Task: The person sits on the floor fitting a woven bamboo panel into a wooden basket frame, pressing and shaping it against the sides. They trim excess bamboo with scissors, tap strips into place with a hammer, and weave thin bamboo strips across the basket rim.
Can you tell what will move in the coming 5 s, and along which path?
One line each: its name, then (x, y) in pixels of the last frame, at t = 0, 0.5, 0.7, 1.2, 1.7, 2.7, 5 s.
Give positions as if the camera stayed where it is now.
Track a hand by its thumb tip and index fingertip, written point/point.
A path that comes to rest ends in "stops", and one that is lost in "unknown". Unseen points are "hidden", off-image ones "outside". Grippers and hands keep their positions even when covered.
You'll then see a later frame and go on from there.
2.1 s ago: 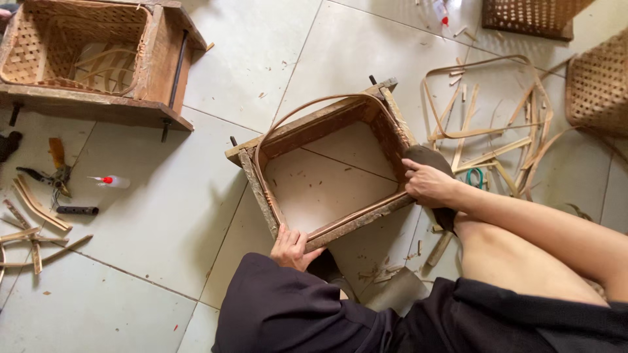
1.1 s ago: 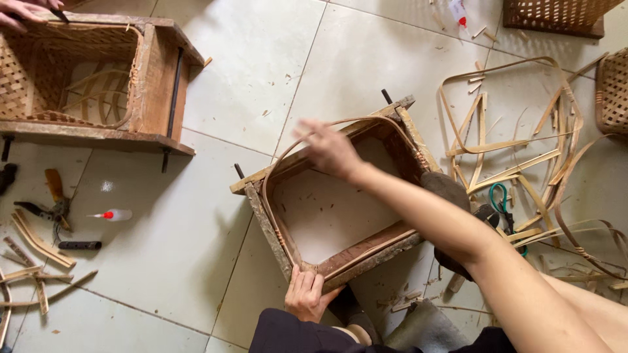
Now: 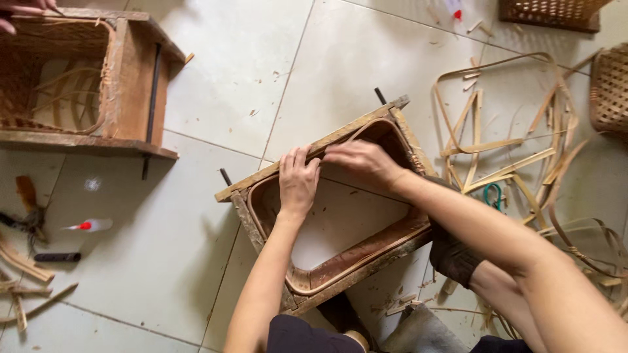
wooden box mold: (329, 204) (333, 207) (338, 206) (331, 207) (335, 204) (349, 198) (329, 203)
bamboo rim hoop: (332, 206) (335, 207) (341, 206) (334, 209) (340, 207) (353, 203) (330, 208)
left hand: (317, 172)/(314, 162) (324, 168)/(317, 164) (325, 164)/(319, 159) (324, 166)/(318, 161) (369, 240)/(364, 225) (350, 149)/(323, 138) (381, 271)/(376, 244)
right hand: (347, 154)/(333, 144) (398, 132)/(384, 101) (393, 135)/(387, 100) (460, 231)/(430, 214) (453, 214)/(452, 215) (360, 273)/(359, 265) (436, 221)/(436, 215)

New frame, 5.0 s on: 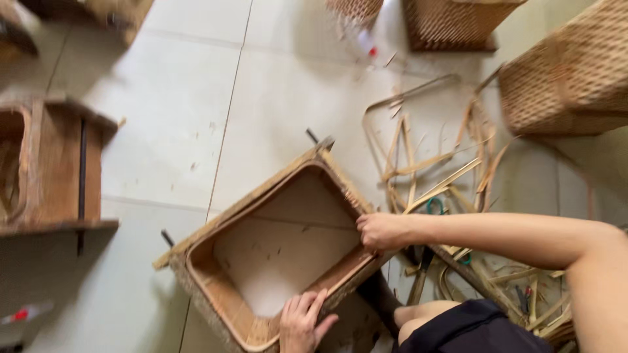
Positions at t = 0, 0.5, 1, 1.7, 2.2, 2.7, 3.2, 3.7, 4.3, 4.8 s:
wooden box mold: (280, 250) (291, 248) (287, 243) (270, 241) (273, 239) (276, 237) (281, 234) stops
bamboo rim hoop: (282, 255) (291, 250) (291, 257) (279, 244) (280, 240) (282, 236) stops
bamboo rim hoop: (545, 196) (545, 196) (545, 196) (545, 196) (545, 196) (533, 218) (345, 212) (320, 167) (288, 211) (277, 212)
left hand: (332, 313)/(323, 287) (223, 302)/(206, 276) (206, 309)/(198, 299) (203, 312)/(192, 302) unknown
right hand: (380, 254)/(379, 248) (346, 178)/(339, 172) (351, 179)/(349, 170) (357, 193)/(348, 186) (462, 208)/(475, 192) (486, 235)/(492, 232) (416, 280)/(404, 271) (412, 212)/(399, 203) (322, 291)/(316, 286) (308, 288)/(299, 285)

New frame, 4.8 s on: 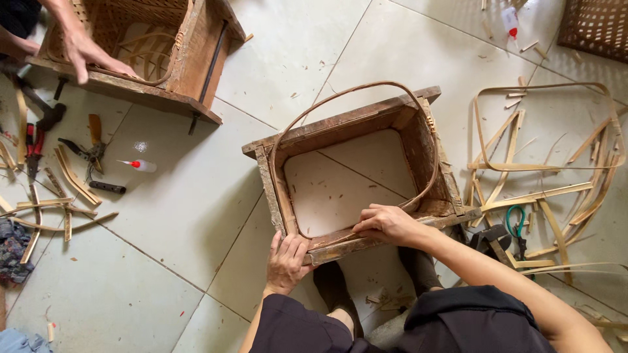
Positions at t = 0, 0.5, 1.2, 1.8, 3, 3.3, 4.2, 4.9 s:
wooden box mold: (358, 176) (358, 176) (345, 182) (338, 188) (339, 178) stops
bamboo rim hoop: (353, 165) (355, 173) (353, 173) (351, 174) (352, 182) (353, 185) (354, 182) (344, 189)
left hand: (316, 261)/(307, 239) (313, 267)/(305, 246) (321, 258)/(306, 241) (321, 258)/(307, 239) (271, 171)/(257, 172) (272, 170)/(258, 174) (276, 178)/(258, 179) (339, 148)/(334, 141)
right hand: (364, 237)/(356, 231) (437, 202)/(448, 167) (443, 227)/(437, 207) (439, 232)/(447, 220) (352, 139)/(334, 131) (351, 152)/(335, 143) (349, 146)/(333, 139) (379, 133)/(370, 114)

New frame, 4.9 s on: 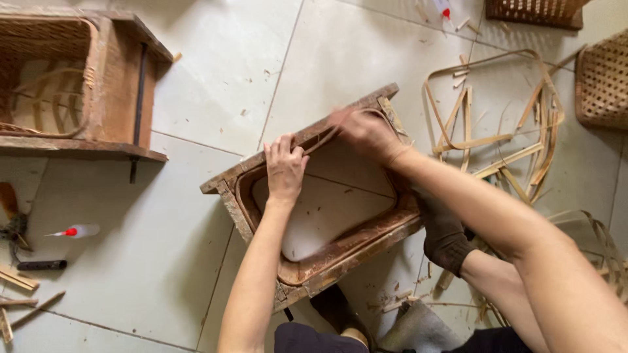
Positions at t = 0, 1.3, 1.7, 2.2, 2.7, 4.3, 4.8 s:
wooden box mold: (319, 198) (326, 200) (324, 192) (332, 189) (333, 181) (320, 183) (320, 183)
bamboo rim hoop: (324, 201) (326, 203) (326, 196) (329, 195) (328, 185) (322, 183) hidden
bamboo rim hoop: (322, 196) (328, 190) (326, 187) (331, 190) (333, 181) (320, 180) (320, 180)
left hand: (307, 156)/(301, 150) (312, 286)/(297, 269) (312, 287)/(296, 270) (307, 290)/(293, 271) (305, 296)/(290, 292) (244, 237)/(227, 225) outside
right hand: (346, 133)/(332, 116) (496, 216)/(471, 193) (429, 209)/(413, 199) (324, 148)/(310, 126) (331, 150)/(313, 129) (376, 185)/(365, 170) unknown

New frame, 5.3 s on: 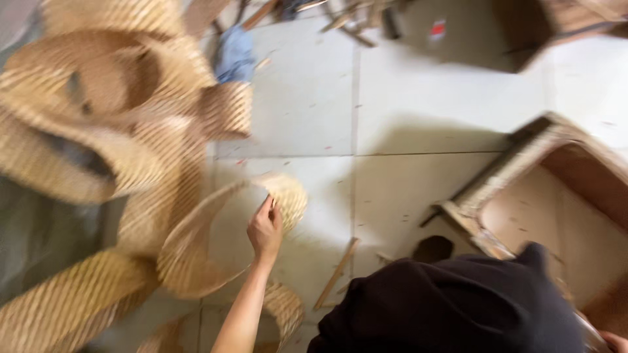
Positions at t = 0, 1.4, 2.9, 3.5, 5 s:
woven bamboo band: (231, 235) outside outside outside (616, 290)
left hand: (279, 206)/(274, 196) (574, 283)/(603, 281) (467, 114)/(471, 97) (551, 235)/(534, 199) (555, 250)/(568, 247)

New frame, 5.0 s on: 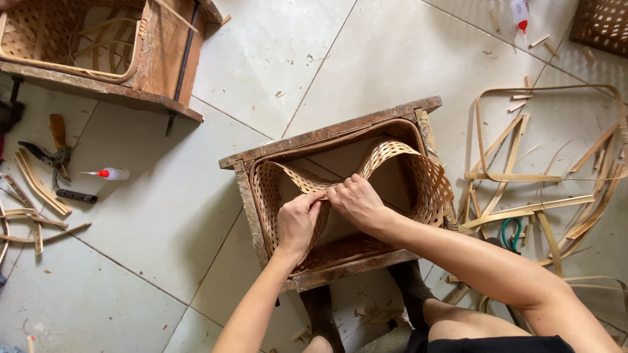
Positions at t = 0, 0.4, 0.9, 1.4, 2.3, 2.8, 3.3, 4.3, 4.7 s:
left hand: (320, 200)/(322, 191) (322, 199)/(326, 191) (337, 197)/(341, 188) (317, 189)/(306, 166) (377, 274)/(361, 231) (342, 187)/(339, 173) (331, 172)/(326, 179) (372, 280)/(373, 243) (349, 229)/(340, 207)
right hand: (340, 201)/(336, 190) (438, 197)/(445, 169) (423, 191)/(419, 174) (404, 186)/(408, 165) (414, 132)/(400, 96) (402, 134)/(406, 105) (423, 129)/(405, 99) (357, 242)/(346, 239) (359, 222)/(351, 209)

